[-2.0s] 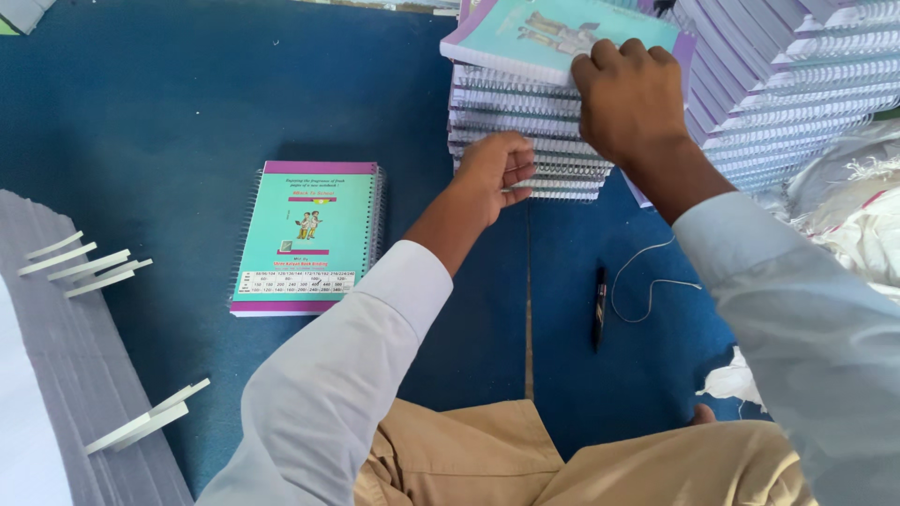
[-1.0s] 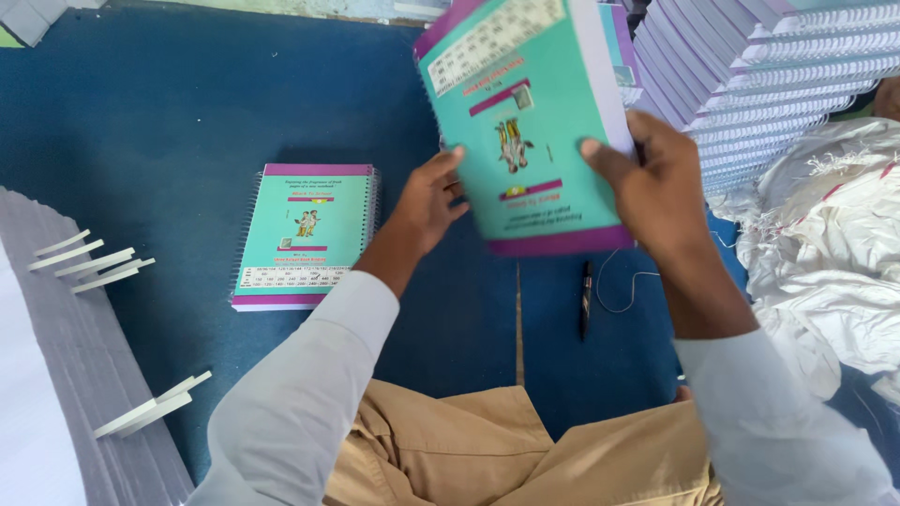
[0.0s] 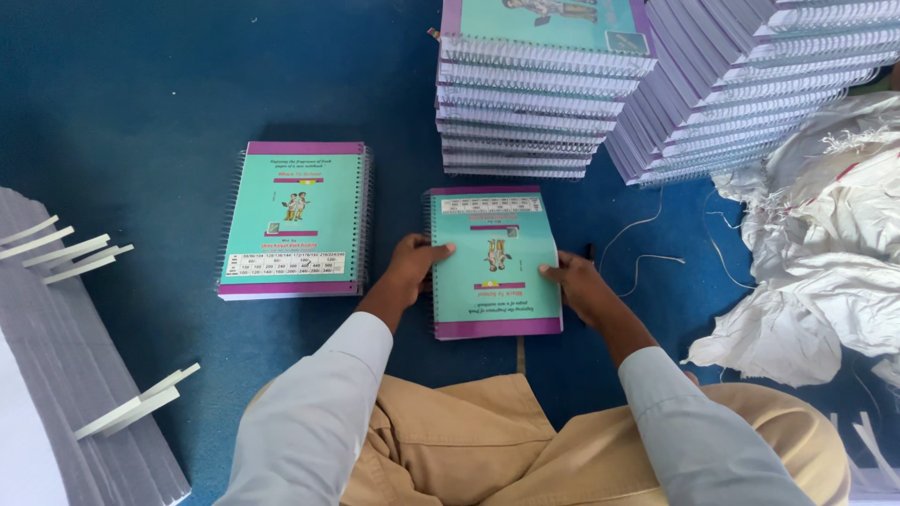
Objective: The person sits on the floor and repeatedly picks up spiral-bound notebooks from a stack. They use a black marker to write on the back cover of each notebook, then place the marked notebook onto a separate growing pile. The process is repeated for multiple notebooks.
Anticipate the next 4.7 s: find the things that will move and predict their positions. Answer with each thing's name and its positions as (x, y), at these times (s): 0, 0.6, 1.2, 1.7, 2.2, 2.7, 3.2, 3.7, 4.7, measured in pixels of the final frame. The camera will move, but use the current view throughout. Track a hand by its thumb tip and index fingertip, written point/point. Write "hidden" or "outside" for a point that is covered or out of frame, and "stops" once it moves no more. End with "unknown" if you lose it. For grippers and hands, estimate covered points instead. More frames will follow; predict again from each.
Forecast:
black marker: (589, 256) (589, 256) (590, 275) (569, 229) (507, 196) (500, 203) (499, 204) (510, 204) (580, 239)
left hand: (454, 245)/(435, 240) (455, 254)/(436, 251) (454, 271)/(426, 253) (456, 271)/(429, 254) (451, 271)/(430, 221) (448, 271)/(440, 230) (447, 272)/(440, 230) (447, 271)/(440, 229) (451, 269)/(416, 250)
right hand: (540, 266)/(539, 259) (565, 270)/(573, 267) (581, 291)/(598, 304) (554, 233)/(553, 233) (497, 209)/(493, 203) (490, 213)/(488, 208) (486, 213)/(486, 209) (494, 208)/(492, 204) (572, 241)/(595, 259)

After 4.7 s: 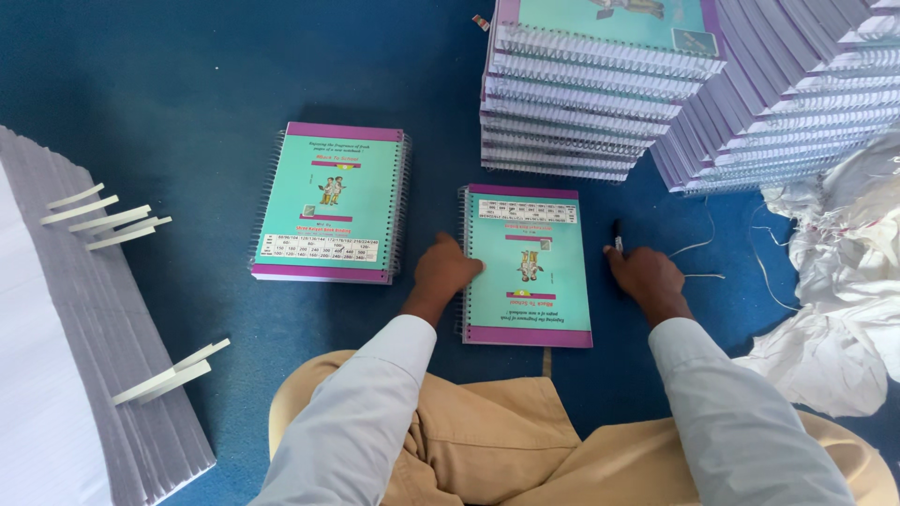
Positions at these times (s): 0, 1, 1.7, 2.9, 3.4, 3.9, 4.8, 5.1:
teal and purple spiral notebook: (527, 266) (532, 267) (529, 262) (433, 205) (330, 177) (316, 188) (320, 195) (320, 196)
left hand: (481, 267)/(445, 244) (498, 259)/(489, 255) (499, 270)/(481, 230) (391, 207)/(371, 165) (285, 185)/(261, 147) (270, 192)/(242, 157) (275, 199)/(243, 165) (274, 202)/(246, 168)
right hand: (608, 248)/(630, 268) (566, 256)/(579, 278) (549, 279)/(573, 280) (489, 214)/(486, 207) (385, 179)/(391, 172) (366, 197)/(369, 181) (377, 207)/(403, 182) (377, 209)/(392, 179)

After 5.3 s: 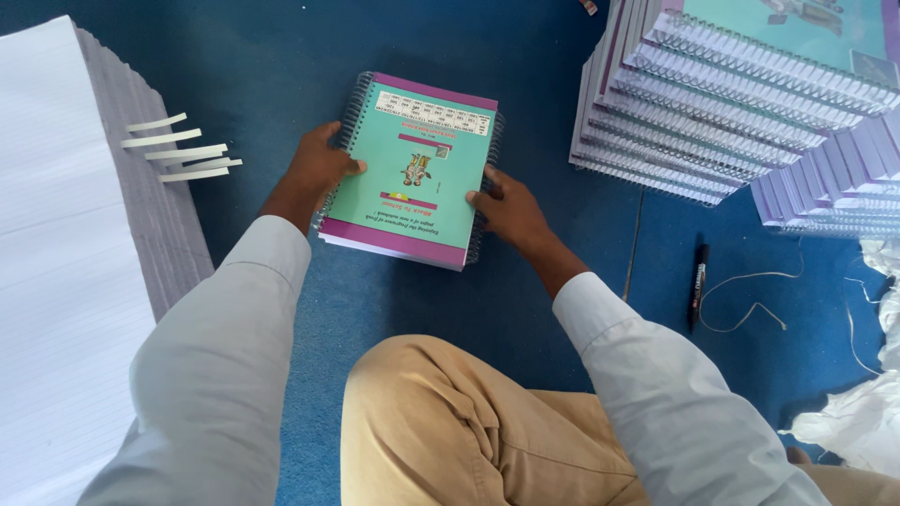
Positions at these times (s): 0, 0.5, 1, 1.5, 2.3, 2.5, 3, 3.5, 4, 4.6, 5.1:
thin white string: (734, 308) (734, 308) (734, 308) (734, 308) (734, 308) (715, 320) (787, 342) (790, 351) (785, 339) hidden hidden
left hand: (363, 166)/(336, 127) (361, 169)/(371, 142) (365, 163)/(376, 146) (368, 164)/(376, 153) (570, 176)/(567, 160) (603, 222)/(602, 208) (591, 242)/(588, 228) (593, 242)/(589, 231) (594, 244)/(590, 232) stops
right hand: (470, 194)/(484, 163) (469, 193)/(487, 165) (468, 195)/(483, 169) (468, 194)/(485, 169) (645, 224)/(651, 218) (704, 272)/(712, 261) (796, 327)/(798, 323) (794, 335)/(793, 334) (803, 355)/(822, 365) (810, 307)/(816, 313) (813, 297)/(839, 307)

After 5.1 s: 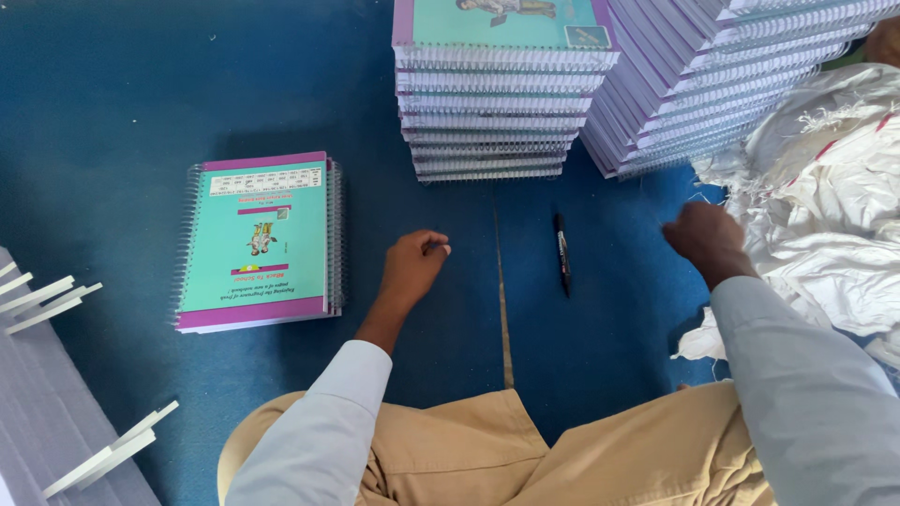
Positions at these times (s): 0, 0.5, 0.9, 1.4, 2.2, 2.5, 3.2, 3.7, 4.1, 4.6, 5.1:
teal and purple spiral notebook: (503, 18) (503, 18) (503, 18) (503, 18) outside outside (517, 7) (504, 35) (506, 155) (502, 240) (493, 267)
black marker: (561, 253) (563, 253) (572, 252) (609, 244) (602, 237) stops
left hand: (447, 247)/(445, 239) (447, 247)/(445, 239) (447, 248)/(445, 240) (447, 246)/(445, 239) (448, 239)/(446, 230) (448, 239)/(447, 231) (450, 238)/(450, 231) (454, 237)/(454, 229) (450, 208)/(455, 190) (469, 255)/(461, 232) (466, 272)/(459, 265)
right hand: (656, 226)/(682, 227) (558, 262)/(585, 275) (560, 265)/(583, 276) (594, 256)/(627, 259) (521, 80)/(520, 32) (522, 75)/(517, 28) (539, 60)/(537, 45) (556, 90)/(553, 62) (563, 158)/(569, 147) (546, 232)/(542, 231) (535, 249)/(538, 252)

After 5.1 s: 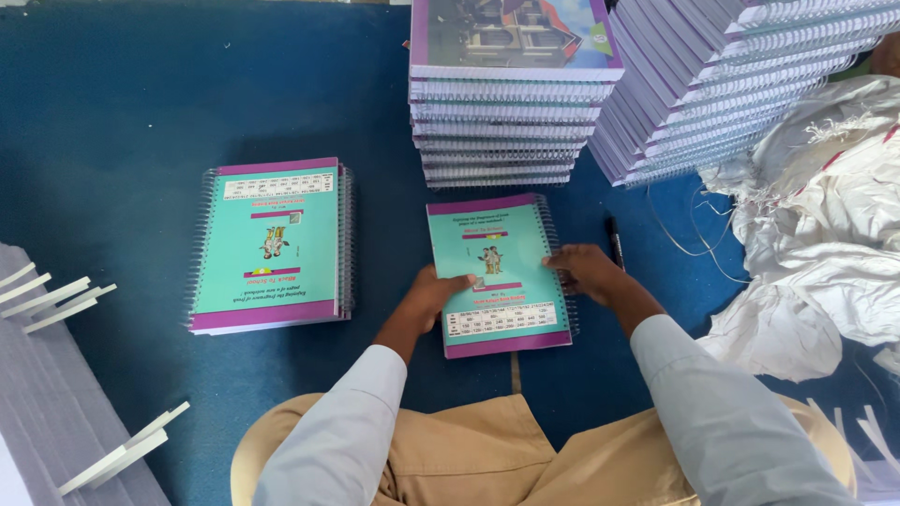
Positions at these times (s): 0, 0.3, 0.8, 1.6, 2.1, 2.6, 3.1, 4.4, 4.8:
black marker: (616, 245) (616, 245) (616, 250) (586, 281) (583, 307) (565, 316) (559, 317) (587, 277) (580, 268)
left hand: (473, 279)/(466, 272) (476, 279)/(471, 268) (469, 287)/(447, 273) (464, 286)/(441, 270) (463, 289)/(440, 275) (463, 290)/(441, 275) (464, 291)/(440, 274) (459, 273)/(450, 267) (457, 269)/(451, 264)
right hand: (541, 257)/(544, 260) (558, 252)/(562, 255) (606, 258)/(626, 266) (571, 269)/(569, 273) (550, 299)/(545, 299) (536, 315)/(532, 313) (533, 318)/(531, 315) (577, 279)/(593, 304) (551, 267)/(561, 266)

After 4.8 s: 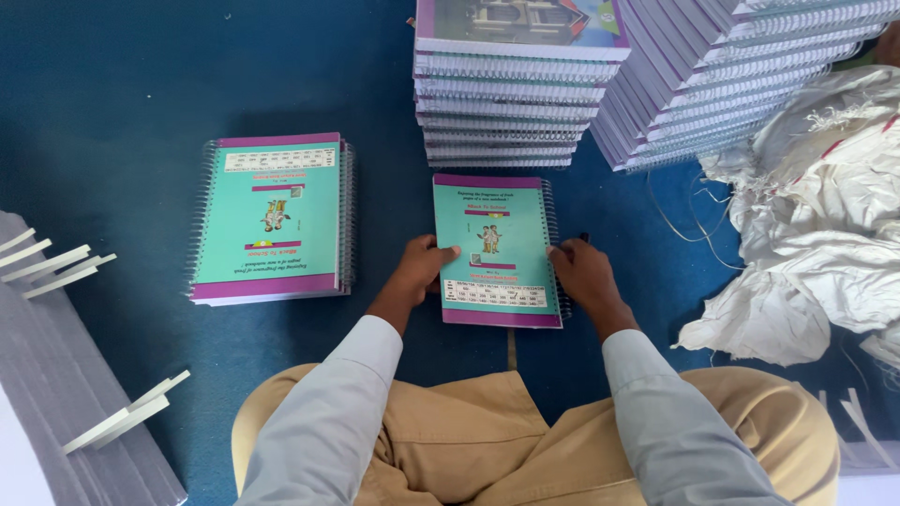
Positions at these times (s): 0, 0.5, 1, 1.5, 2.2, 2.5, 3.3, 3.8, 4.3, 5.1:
teal and purple spiral notebook: (496, 249) (489, 249) (465, 239) (359, 194) (257, 191) (259, 198) (264, 205) stops
left hand: (458, 248)/(451, 244) (444, 242)/(438, 238) (422, 232)/(418, 226) (310, 193)/(308, 185) (208, 198)/(200, 193) (213, 206)/(201, 201) (220, 212)/(211, 210) (225, 210)/(215, 205) (229, 211)/(208, 207) (246, 199)/(221, 170)
right hand: (551, 249)/(560, 249) (541, 248)/(542, 256) (523, 245)/(524, 252) (425, 200)/(431, 209) (316, 196)/(330, 198) (316, 203)/(329, 203) (324, 208)/(335, 212) (331, 206)/(346, 229) (331, 206)/(355, 229) (339, 199)/(365, 231)

